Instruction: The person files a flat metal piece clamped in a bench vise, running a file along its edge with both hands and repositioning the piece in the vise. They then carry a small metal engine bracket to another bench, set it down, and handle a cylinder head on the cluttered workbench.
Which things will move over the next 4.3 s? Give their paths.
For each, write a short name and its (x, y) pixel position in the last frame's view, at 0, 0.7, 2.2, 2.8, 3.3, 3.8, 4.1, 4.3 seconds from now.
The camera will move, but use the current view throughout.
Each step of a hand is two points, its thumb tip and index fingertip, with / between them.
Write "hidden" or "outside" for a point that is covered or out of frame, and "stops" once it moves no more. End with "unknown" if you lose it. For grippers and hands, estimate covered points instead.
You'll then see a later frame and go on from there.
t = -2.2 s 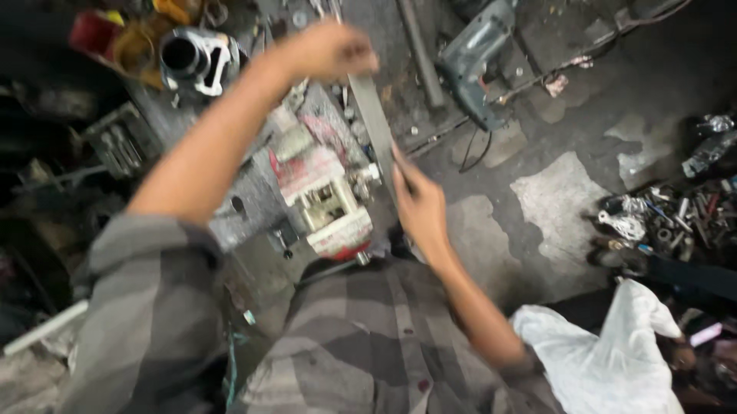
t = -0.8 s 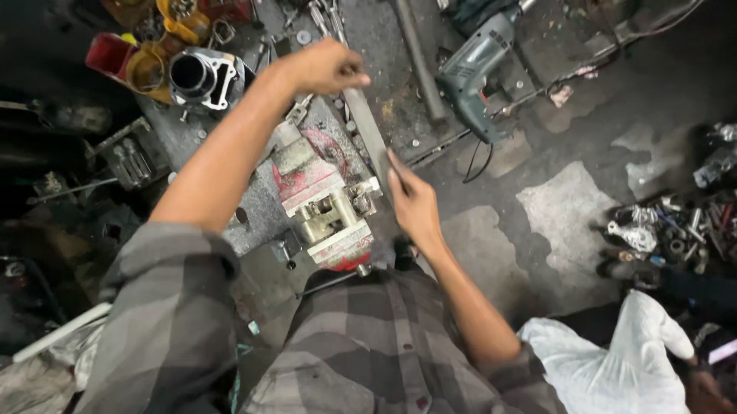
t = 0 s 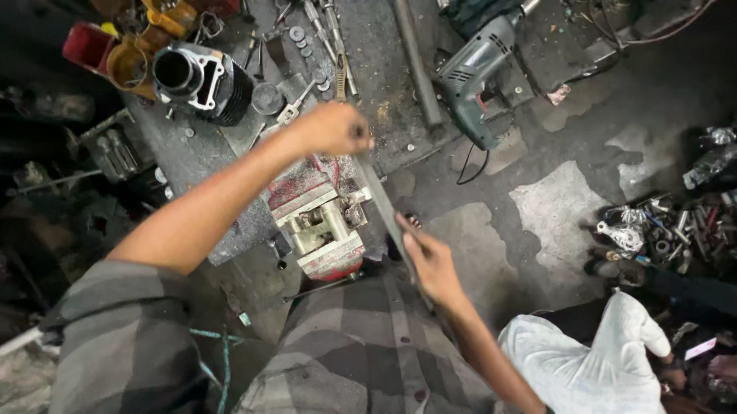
flat metal file: (382, 204) (367, 185) (371, 184) (364, 146) (363, 144) (367, 149) (384, 211) (361, 144)
left hand: (365, 146)/(357, 144) (347, 116)/(338, 114) (364, 122)/(351, 122) (356, 93)/(347, 79) (358, 92)/(351, 81) (360, 99)/(349, 87) (373, 152)/(363, 141) (354, 92)/(345, 84)
right hand: (406, 236)/(400, 217) (383, 203)/(378, 184) (389, 224)/(389, 200) (384, 183)/(384, 160) (384, 182)/(383, 161) (386, 185)/(386, 163) (400, 240)/(398, 217) (383, 183)/(383, 159)

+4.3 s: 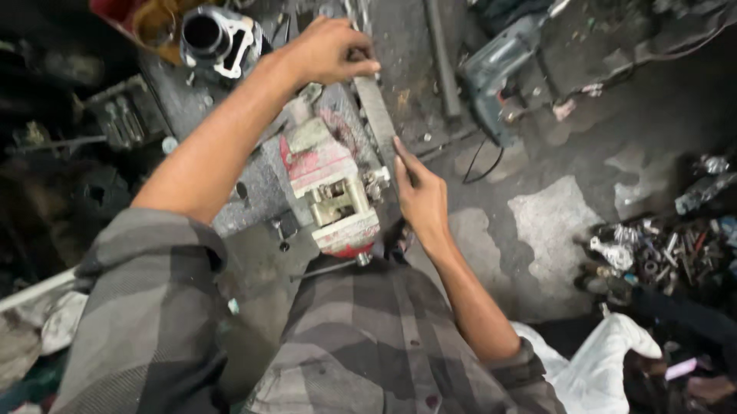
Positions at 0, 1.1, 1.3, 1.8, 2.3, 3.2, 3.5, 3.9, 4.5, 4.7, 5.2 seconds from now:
flat metal file: (382, 129) (387, 120) (400, 203) (402, 201) (400, 197) (394, 148) (384, 146) (394, 189) (385, 155) (390, 128) (377, 95)
left hand: (380, 76)/(371, 68) (387, 64)/(378, 51) (399, 148)/(386, 136) (397, 143)/(388, 130) (398, 144)/(391, 132) (395, 93)/(387, 86) (382, 94)/(376, 87) (390, 127)/(384, 117) (385, 99)/(373, 91) (389, 66)/(380, 58) (369, 34)/(366, 22)
right hand: (401, 168)/(402, 146) (405, 160)/(406, 140) (414, 234)/(414, 211) (414, 234)/(415, 210) (413, 235)/(415, 211) (407, 189)/(410, 165) (398, 189)/(401, 168) (404, 221)/(405, 197) (398, 195)/(401, 174) (402, 170)/(407, 147) (393, 130)/(397, 107)

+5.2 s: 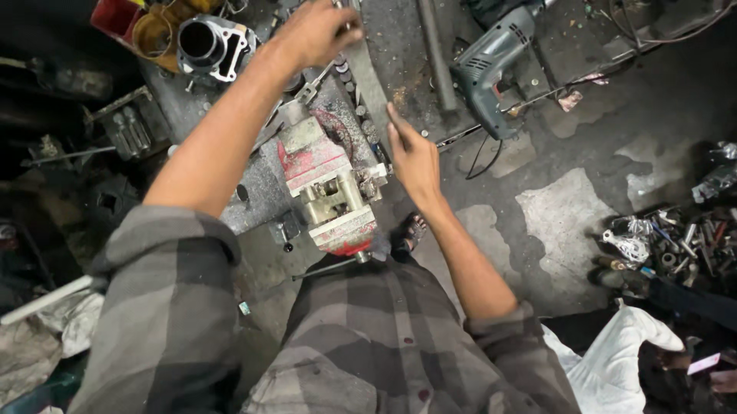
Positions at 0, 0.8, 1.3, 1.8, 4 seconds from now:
flat metal file: (372, 94) (403, 83) (398, 77) stops
cast metal engine bracket: (334, 199) (334, 199) (334, 199) (334, 199) (367, 179)
left hand: (363, 35)/(359, 23) (291, 234)/(286, 222) (302, 228)/(294, 213) (295, 240)/(287, 223) (309, 210)/(290, 202)
right hand: (390, 129)/(393, 105) (409, 129)/(416, 112) (384, 181)/(378, 169) (406, 148)/(400, 141) (394, 140)/(389, 140)

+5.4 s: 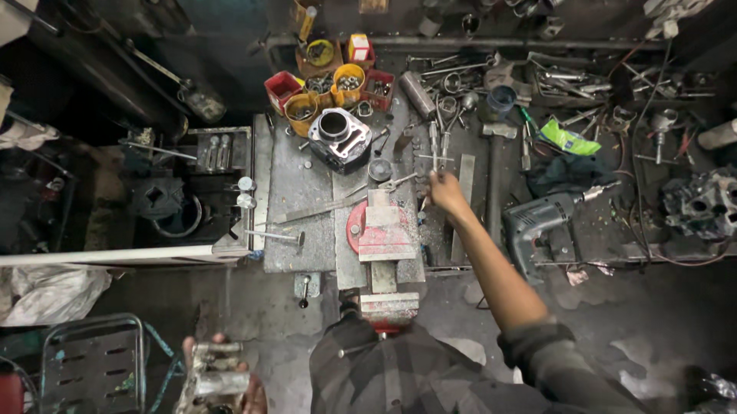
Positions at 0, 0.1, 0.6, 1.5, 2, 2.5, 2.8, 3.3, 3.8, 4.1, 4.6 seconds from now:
cast metal engine bracket: (215, 380) (216, 377) (287, 328) (426, 308) (452, 360) (443, 306) (410, 265) (408, 278) (410, 276) (403, 274) (398, 274)
left hand: (192, 385)/(220, 320) (193, 393)/(221, 322) (239, 352)/(274, 277) (381, 312)/(378, 260) (448, 388)/(391, 310) (424, 359)/(417, 301) (375, 282)/(381, 229) (369, 291)/(403, 254) (371, 293)/(399, 252) (369, 291)/(362, 247) (361, 336)/(389, 352)
right hand: (427, 165)/(420, 174) (416, 163)/(412, 175) (438, 177)/(438, 168) (444, 276)/(444, 265) (478, 304)/(459, 295) (433, 309)/(432, 279) (407, 277)/(417, 243) (414, 298)/(424, 272) (411, 298)/(422, 253) (413, 290)/(424, 251) (409, 291)/(418, 253)

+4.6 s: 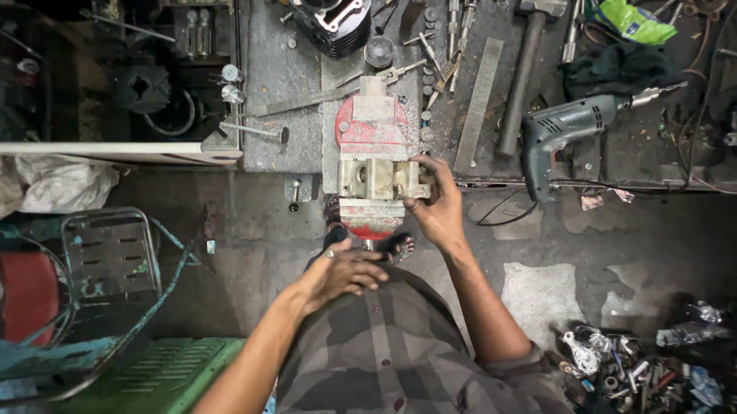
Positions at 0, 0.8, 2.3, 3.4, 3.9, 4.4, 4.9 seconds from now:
flat metal file: (479, 105) (479, 105) (479, 105) (534, 141) (472, 237) (446, 214) (435, 217)
steel vise handle: (349, 251) (378, 259) (356, 244) (345, 240) stops
left hand: (348, 244)/(378, 260) (386, 246)/(402, 271) (351, 238)/(355, 234) (315, 146)/(325, 143) (389, 112)/(401, 111) (442, 140)/(433, 131) (446, 150)/(425, 142)
right hand: (400, 201)/(416, 160) (397, 202)/(414, 160) (454, 188)/(452, 178) (492, 216)/(507, 208) (467, 289)/(441, 288) (428, 263)/(445, 238) (423, 252)/(435, 232)

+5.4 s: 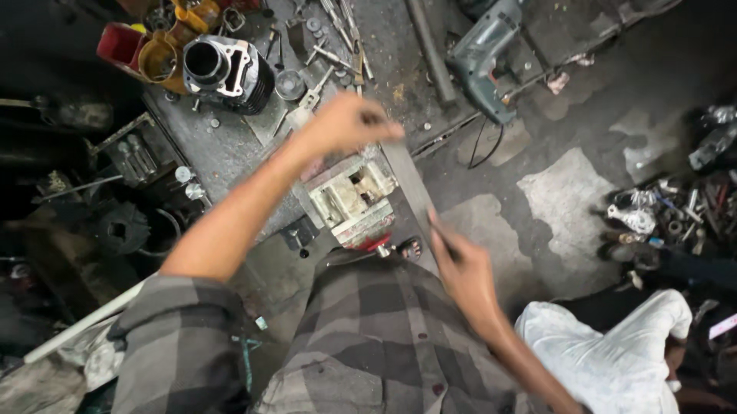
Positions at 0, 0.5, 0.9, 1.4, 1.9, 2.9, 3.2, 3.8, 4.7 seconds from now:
flat metal file: (412, 190) (407, 181) (417, 210) (412, 203) (408, 195) (411, 195) (411, 169) (415, 209) (408, 153)
left hand: (392, 130)/(381, 128) (392, 121)/(377, 117) (398, 149)/(379, 146) (395, 140)/(380, 135) (394, 133)/(378, 131) (397, 130)/(380, 126) (399, 115)/(380, 111) (399, 140)/(380, 137) (391, 99)/(372, 96)
right hand: (429, 231)/(429, 208) (427, 223)/(427, 200) (435, 253)/(434, 230) (427, 245)/(426, 221) (426, 240)/(425, 217) (426, 237)/(426, 216) (429, 224)/(430, 200) (432, 251)/(432, 229) (430, 212)/(429, 191)

